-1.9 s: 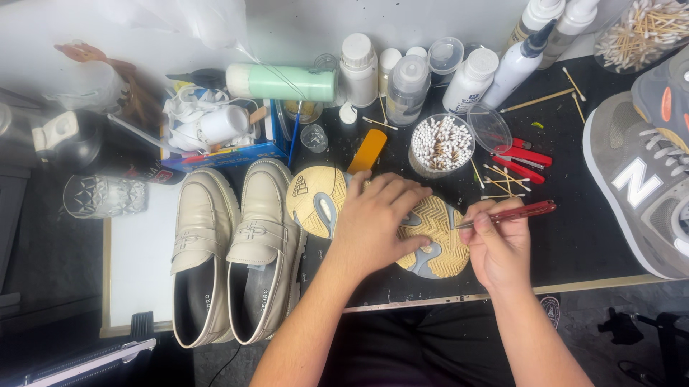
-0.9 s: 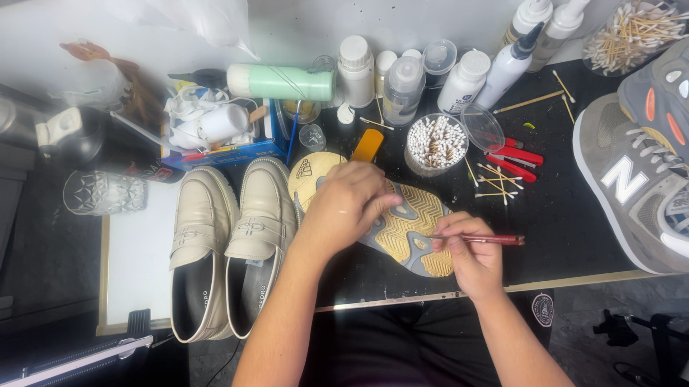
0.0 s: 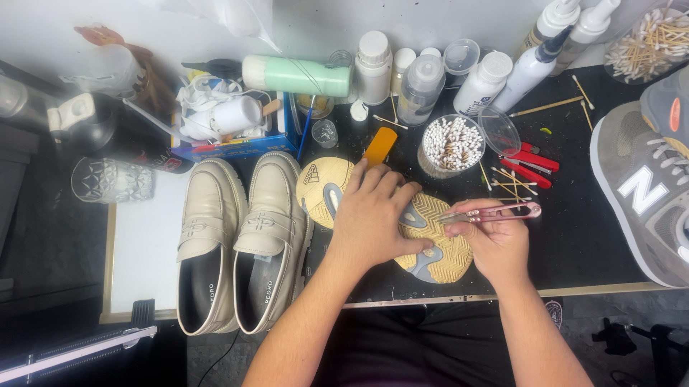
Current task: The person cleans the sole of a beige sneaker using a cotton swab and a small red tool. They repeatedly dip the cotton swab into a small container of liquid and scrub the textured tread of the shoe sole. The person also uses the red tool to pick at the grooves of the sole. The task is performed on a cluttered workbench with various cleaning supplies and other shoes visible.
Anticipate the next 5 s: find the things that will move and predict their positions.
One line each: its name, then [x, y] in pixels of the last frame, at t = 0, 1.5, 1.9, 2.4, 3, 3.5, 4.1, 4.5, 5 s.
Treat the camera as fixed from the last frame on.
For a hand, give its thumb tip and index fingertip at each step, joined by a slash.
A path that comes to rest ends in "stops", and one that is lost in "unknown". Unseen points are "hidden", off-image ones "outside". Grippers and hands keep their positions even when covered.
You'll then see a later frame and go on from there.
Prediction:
red thread snips: [491, 214] [473, 209] [476, 206] [479, 212] [481, 206] [479, 205] [476, 208] stops
left hand: [427, 246]/[413, 186] [434, 238]/[416, 178] stops
right hand: [455, 221]/[458, 209] [447, 210]/[449, 209] stops

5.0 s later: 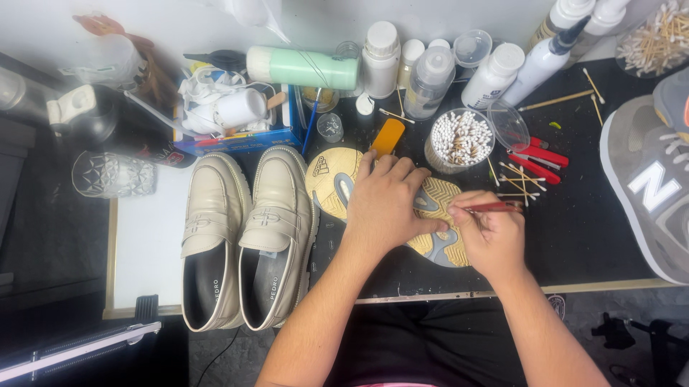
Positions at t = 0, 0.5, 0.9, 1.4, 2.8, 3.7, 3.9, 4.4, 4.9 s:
sneaker with beige and gray sole: [392, 206] [394, 208] [390, 211] [389, 215] [387, 220] [389, 222] [392, 219] [389, 220] [386, 218]
red thread snips: [487, 207] [521, 207] [578, 194] [573, 200] stops
wooden cotton swab: hidden hidden hidden hidden hidden hidden hidden [475, 143] [531, 146]
left hand: [443, 233]/[424, 173] [444, 232]/[424, 175] [451, 212]/[416, 180] [440, 193]/[421, 180] [417, 190]/[412, 184] [415, 190]/[411, 186] [440, 208]/[421, 182] [426, 194]/[422, 180] [423, 189]/[414, 174]
right hand: [452, 207]/[455, 203] [484, 217]/[490, 210] [566, 212]/[587, 202] [557, 211]/[564, 209] [428, 249]/[434, 222] [472, 250]/[469, 264] [495, 206]/[503, 204] [476, 142]/[482, 141] [563, 150]/[557, 149]

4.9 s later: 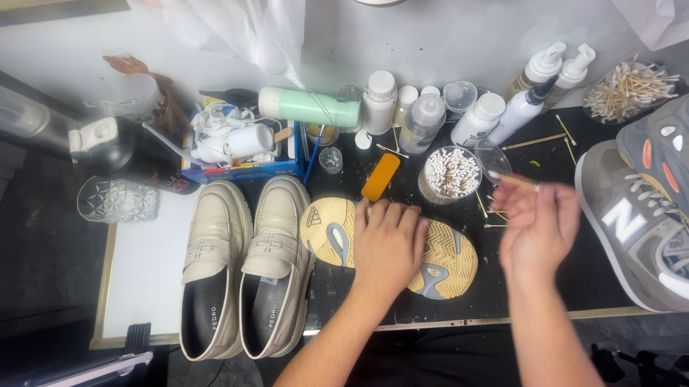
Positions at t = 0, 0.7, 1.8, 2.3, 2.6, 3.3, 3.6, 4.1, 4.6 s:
wooden cotton swab: [517, 182] [466, 231] [473, 236] stops
left hand: [424, 220]/[416, 206] [439, 112]/[429, 92] stops
right hand: [544, 185]/[539, 184] [493, 227]/[491, 226] stops

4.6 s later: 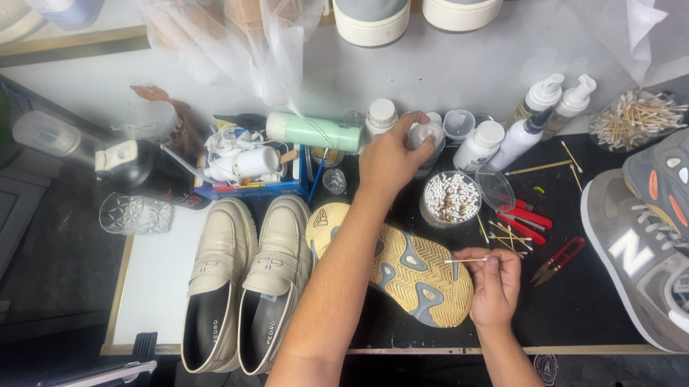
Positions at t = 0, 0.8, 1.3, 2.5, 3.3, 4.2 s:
wooden cotton swab: [469, 260] [470, 260] [469, 258] [474, 262] [473, 261] [488, 263]
left hand: [432, 142]/[424, 118] [434, 140]/[427, 117] [435, 142]/[427, 120] [397, 215]/[385, 207] [398, 197]/[399, 198] [414, 190]/[400, 191]
right hand: [494, 258]/[488, 255] [495, 257]/[488, 254] [495, 257]/[489, 256] [499, 262]/[494, 260] [497, 261]/[493, 259] [477, 261]/[487, 254]

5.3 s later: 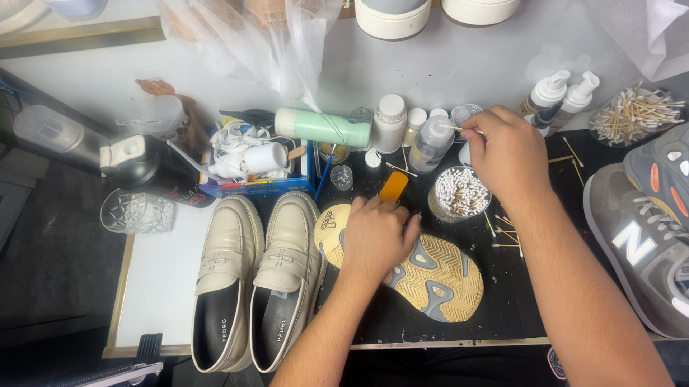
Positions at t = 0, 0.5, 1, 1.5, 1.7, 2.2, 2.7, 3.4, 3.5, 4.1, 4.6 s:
wooden cotton swab: [465, 130] [489, 230] [503, 264] [468, 270] [467, 268] [465, 265] [466, 267] [463, 261] [465, 266] [465, 263] [486, 183]
left hand: [418, 218]/[402, 224] [441, 246]/[403, 235] [442, 232]/[403, 226] [436, 226]/[407, 228] [436, 225]/[408, 231] [437, 225]/[410, 231] [436, 222]/[409, 231] stops
right hand: [466, 134]/[467, 128] [494, 236]/[487, 229] [499, 266]/[496, 259] [468, 275]/[468, 265] [460, 270]/[462, 262] [461, 270]/[463, 265] [460, 267]/[461, 264] [461, 266]/[463, 264] [462, 266]/[463, 262] [459, 266]/[461, 262] [481, 184]/[483, 178]

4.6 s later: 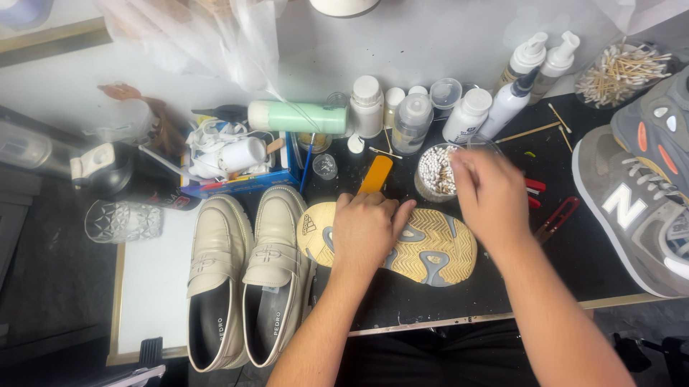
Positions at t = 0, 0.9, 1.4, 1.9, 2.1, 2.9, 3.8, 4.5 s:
wooden cotton swab: [460, 161] [452, 198] [449, 251] [446, 247] [446, 251] [444, 242] [447, 255] [443, 247]
right hand: [455, 163]/[456, 156] [443, 198]/[441, 191] [447, 253]/[445, 246] [443, 253]/[441, 243] stops

